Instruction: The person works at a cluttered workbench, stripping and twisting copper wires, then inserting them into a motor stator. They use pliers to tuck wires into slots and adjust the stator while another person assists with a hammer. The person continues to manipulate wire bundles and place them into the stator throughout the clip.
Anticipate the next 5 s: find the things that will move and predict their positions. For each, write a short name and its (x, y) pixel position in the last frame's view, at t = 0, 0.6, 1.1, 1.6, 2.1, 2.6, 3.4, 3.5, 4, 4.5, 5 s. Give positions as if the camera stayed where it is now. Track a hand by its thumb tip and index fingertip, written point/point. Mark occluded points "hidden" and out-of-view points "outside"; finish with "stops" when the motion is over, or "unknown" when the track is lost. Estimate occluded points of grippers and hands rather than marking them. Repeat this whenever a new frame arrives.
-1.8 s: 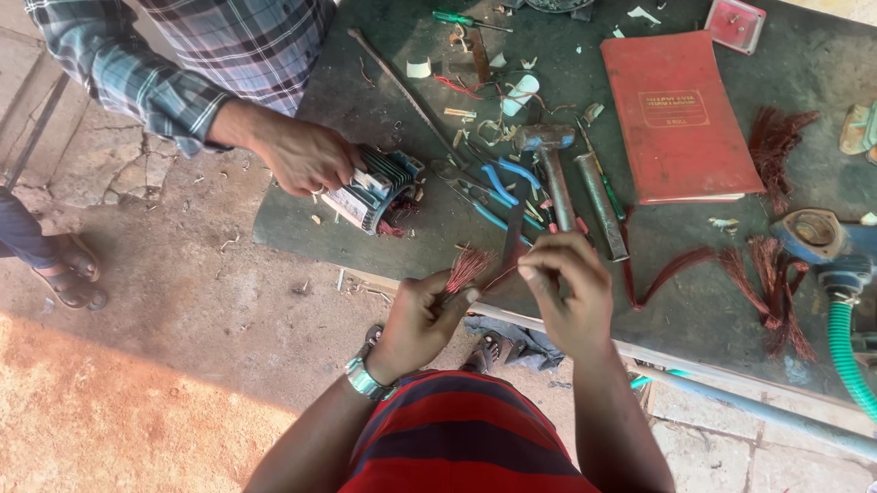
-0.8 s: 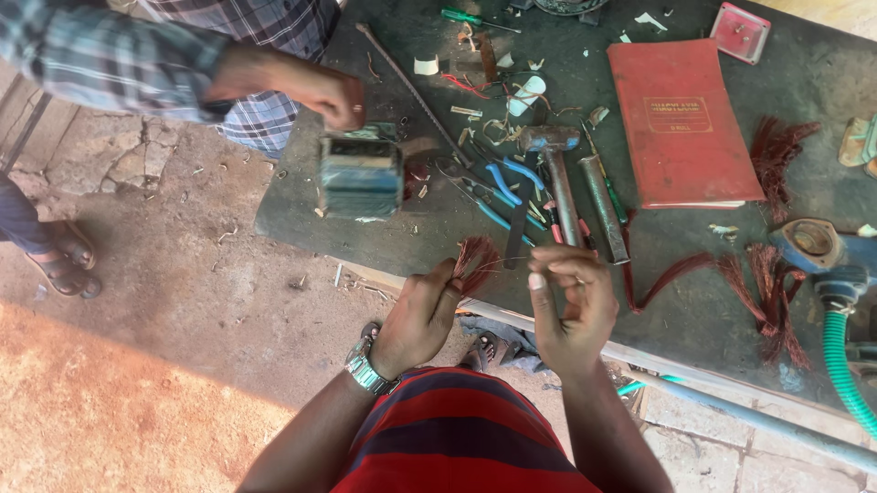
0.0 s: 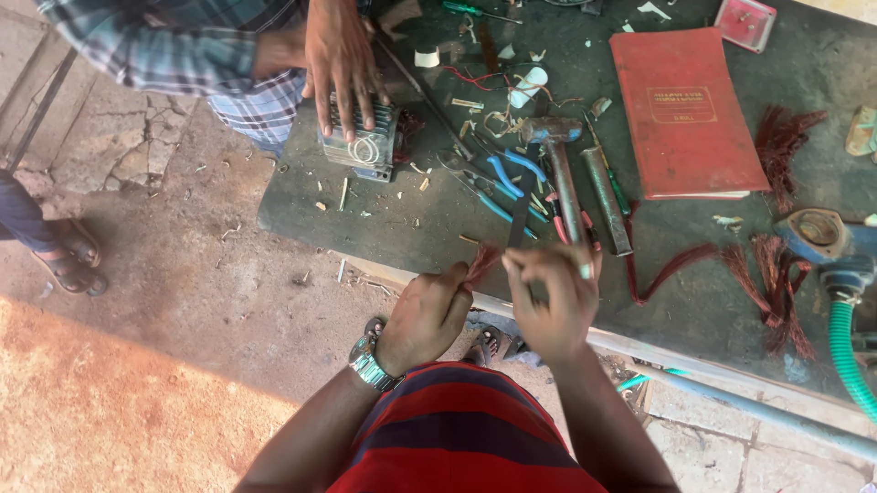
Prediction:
copper wire bundle: (478, 273) (482, 273) (502, 290) (498, 275) (496, 289) (497, 300) (481, 281) (483, 279) (493, 279) (495, 301) (506, 304)
left hand: (468, 287)/(465, 280) (473, 283)/(467, 288) (499, 318)/(501, 296) (482, 292)/(476, 286) (500, 307)/(495, 296) (496, 324)/(492, 308) (479, 276)/(483, 265) (480, 274)/(484, 267) (488, 285)/(496, 267) (482, 318)/(498, 306) (488, 315)/(493, 297)
right hand: (511, 262)/(527, 280) (519, 278)/(522, 264) (503, 266)/(506, 264) (514, 288)/(512, 286) (511, 295)/(501, 291) (514, 301)/(512, 300) (507, 293)/(511, 287) (495, 295)/(502, 286) (505, 286)/(506, 278) (510, 309)/(510, 303) (529, 279)/(525, 272)

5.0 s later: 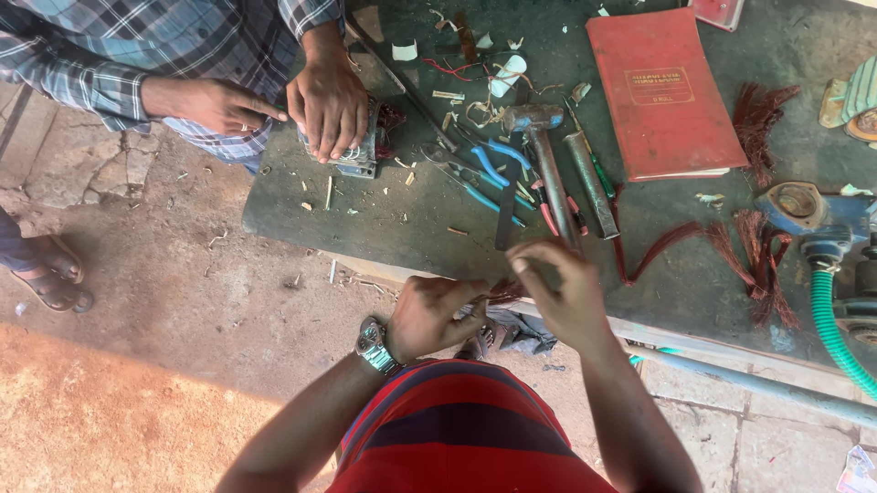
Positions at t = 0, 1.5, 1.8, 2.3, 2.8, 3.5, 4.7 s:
copper wire bundle: (499, 293) (472, 271) (474, 260) (489, 261) (493, 293) (478, 271) (572, 270)
left hand: (482, 305)/(486, 286) (468, 283)/(468, 273) (472, 282)/(470, 264) (479, 278)/(478, 265) (481, 298)/(484, 290) (454, 255)/(457, 266) (494, 250)/(491, 280)
right hand: (519, 266)/(516, 260) (490, 295)/(489, 280) (509, 299)/(508, 263) (509, 287)/(513, 258) (498, 288)/(498, 270) (580, 265)/(591, 228) (535, 298)/(531, 275)

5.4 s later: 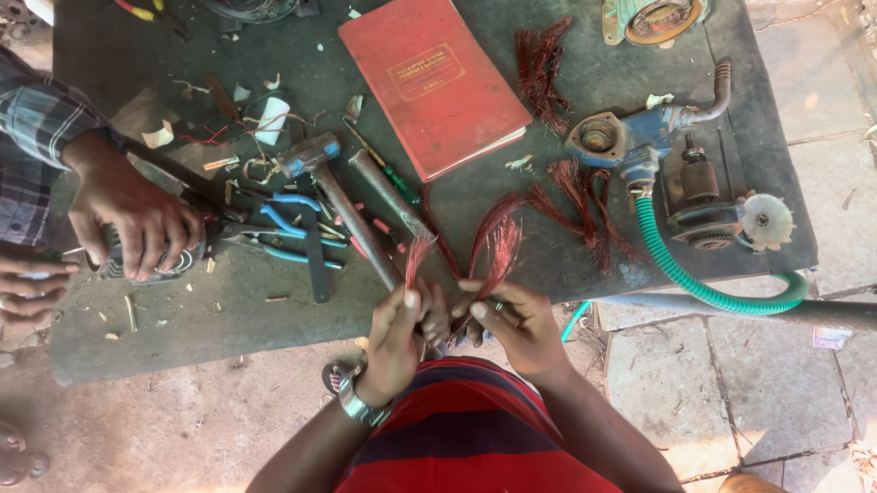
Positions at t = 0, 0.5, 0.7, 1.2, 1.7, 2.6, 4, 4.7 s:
copper wire bundle: (473, 294) (485, 314) (536, 274) (516, 266) (460, 245) stops
finned motor stator: (153, 244) (153, 244) (153, 244) (153, 244) (153, 244) (153, 244) (145, 262) (136, 259)
left hand: (409, 291)/(417, 318) (435, 344)/(435, 358) (442, 301)/(442, 275) (443, 269)/(440, 233) (428, 262)/(421, 247) (443, 258)/(436, 231) (216, 297)/(159, 280) (217, 282)/(196, 233)
right hand: (476, 308)/(462, 287) (495, 328)/(480, 304) (550, 278)/(544, 253) (538, 246)/(530, 226) (507, 242)/(513, 215) (504, 252)/(501, 244) (277, 274)/(265, 258) (252, 254)/(250, 264)

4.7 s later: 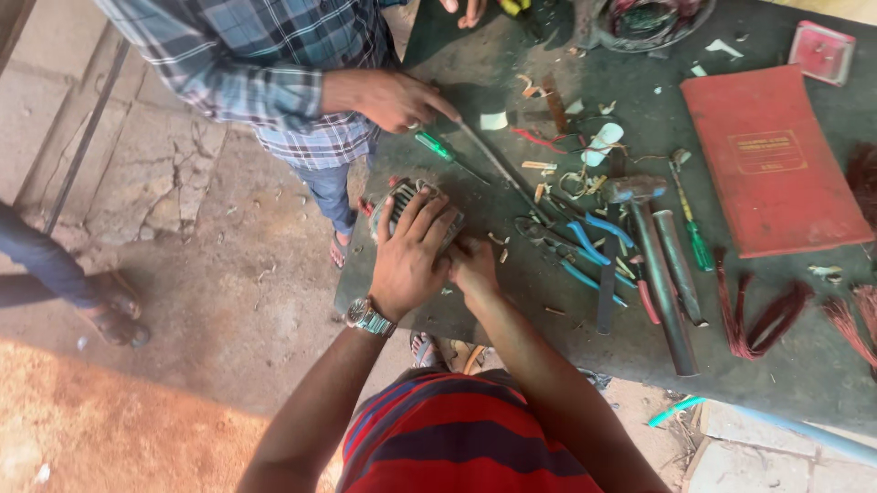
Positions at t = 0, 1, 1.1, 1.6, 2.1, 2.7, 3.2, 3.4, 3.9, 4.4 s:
finned motor stator: (417, 219) (404, 217) (399, 213) (352, 233) (351, 221) (351, 218) (350, 217) (353, 213) stops
left hand: (442, 260)/(453, 211) (396, 230)/(361, 223) (396, 229)/(367, 225) (331, 195)/(315, 246) (341, 179)/(323, 235) (338, 177)/(327, 233) (336, 178)/(328, 231) (337, 171)/(328, 225) (341, 165)/(326, 222) (341, 171)/(327, 229)
right hand: (446, 239)/(443, 247) (416, 187)/(409, 184) (409, 184)/(401, 182) (329, 194)/(341, 195) (327, 167)/(354, 181) (329, 163)/(349, 178) (329, 163)/(346, 179) (331, 157)/(349, 174) (333, 152)/(350, 170) (339, 158)/(351, 174)

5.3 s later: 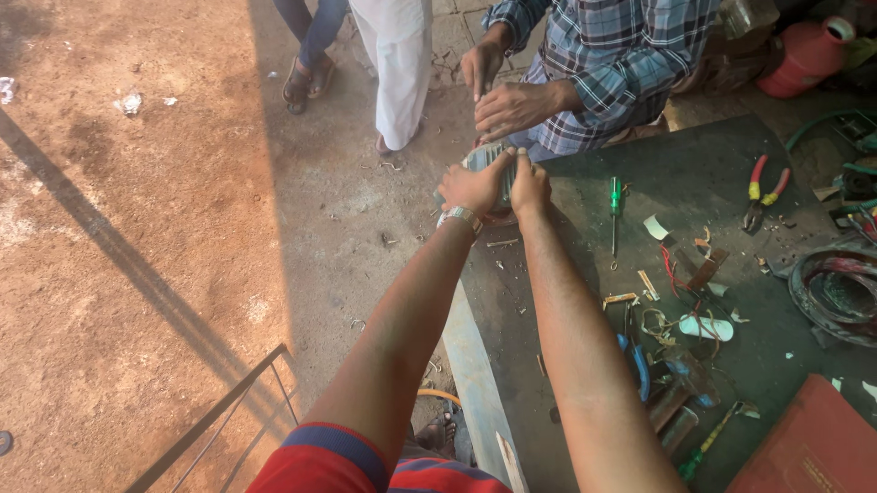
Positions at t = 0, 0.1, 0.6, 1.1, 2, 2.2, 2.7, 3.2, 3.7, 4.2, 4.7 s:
finned motor stator: (491, 177) (490, 177) (490, 176) (481, 180) (501, 188) (501, 188) (502, 190) (498, 192) (499, 188) (490, 182) (487, 181)
metal-handled hammer: (676, 397) (676, 397) (676, 397) (676, 397) (747, 347) (808, 269) (567, 25) stops
left hand: (517, 149)/(462, 170) (518, 148)/(460, 170) (514, 149)/(459, 168) (493, 151)/(442, 170) (517, 160)/(459, 176) (517, 161)/(460, 177) (519, 163)/(461, 179) (529, 166)/(469, 184) (524, 160)/(459, 177) (508, 155)/(459, 176) (507, 152)/(458, 171)
right hand: (521, 141)/(517, 158) (521, 140)/(513, 157) (519, 136)/(510, 159) (608, 286)/(667, 275) (750, 313)/(822, 319) (770, 237)/(849, 268) (623, 188)/(675, 166) (530, 160)/(528, 169) (528, 153)/(519, 162) (519, 148)/(506, 167) (519, 148)/(510, 160)

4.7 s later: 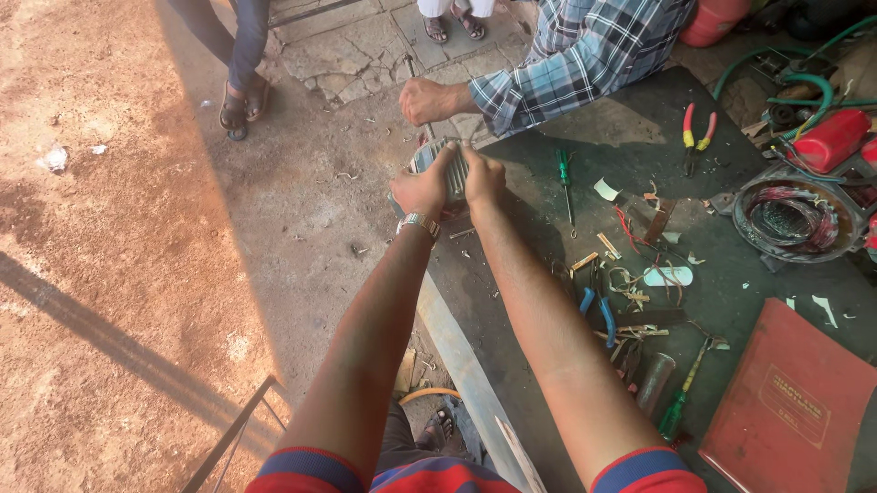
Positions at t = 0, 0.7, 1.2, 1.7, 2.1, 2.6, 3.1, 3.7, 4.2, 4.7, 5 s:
finned motor stator: (441, 174) (447, 174) (449, 177) (461, 174) (465, 175) (470, 179) (463, 173) (451, 176) stops
left hand: (453, 142)/(412, 169) (458, 142)/(422, 170) (458, 145)/(439, 167) (469, 139)/(421, 167) (471, 141)/(430, 170) (480, 144)/(439, 162) (467, 143)/(440, 171) (453, 141)/(431, 169) (467, 140)/(421, 153) (458, 140)/(422, 164) (461, 147)/(415, 164)
right hand: (465, 136)/(459, 149) (472, 139)/(464, 150) (481, 146)/(474, 151) (491, 144)/(477, 147) (495, 144)/(485, 147) (502, 149)/(490, 149) (494, 146)/(482, 144) (484, 145)/(474, 142) (489, 149)/(481, 140) stops

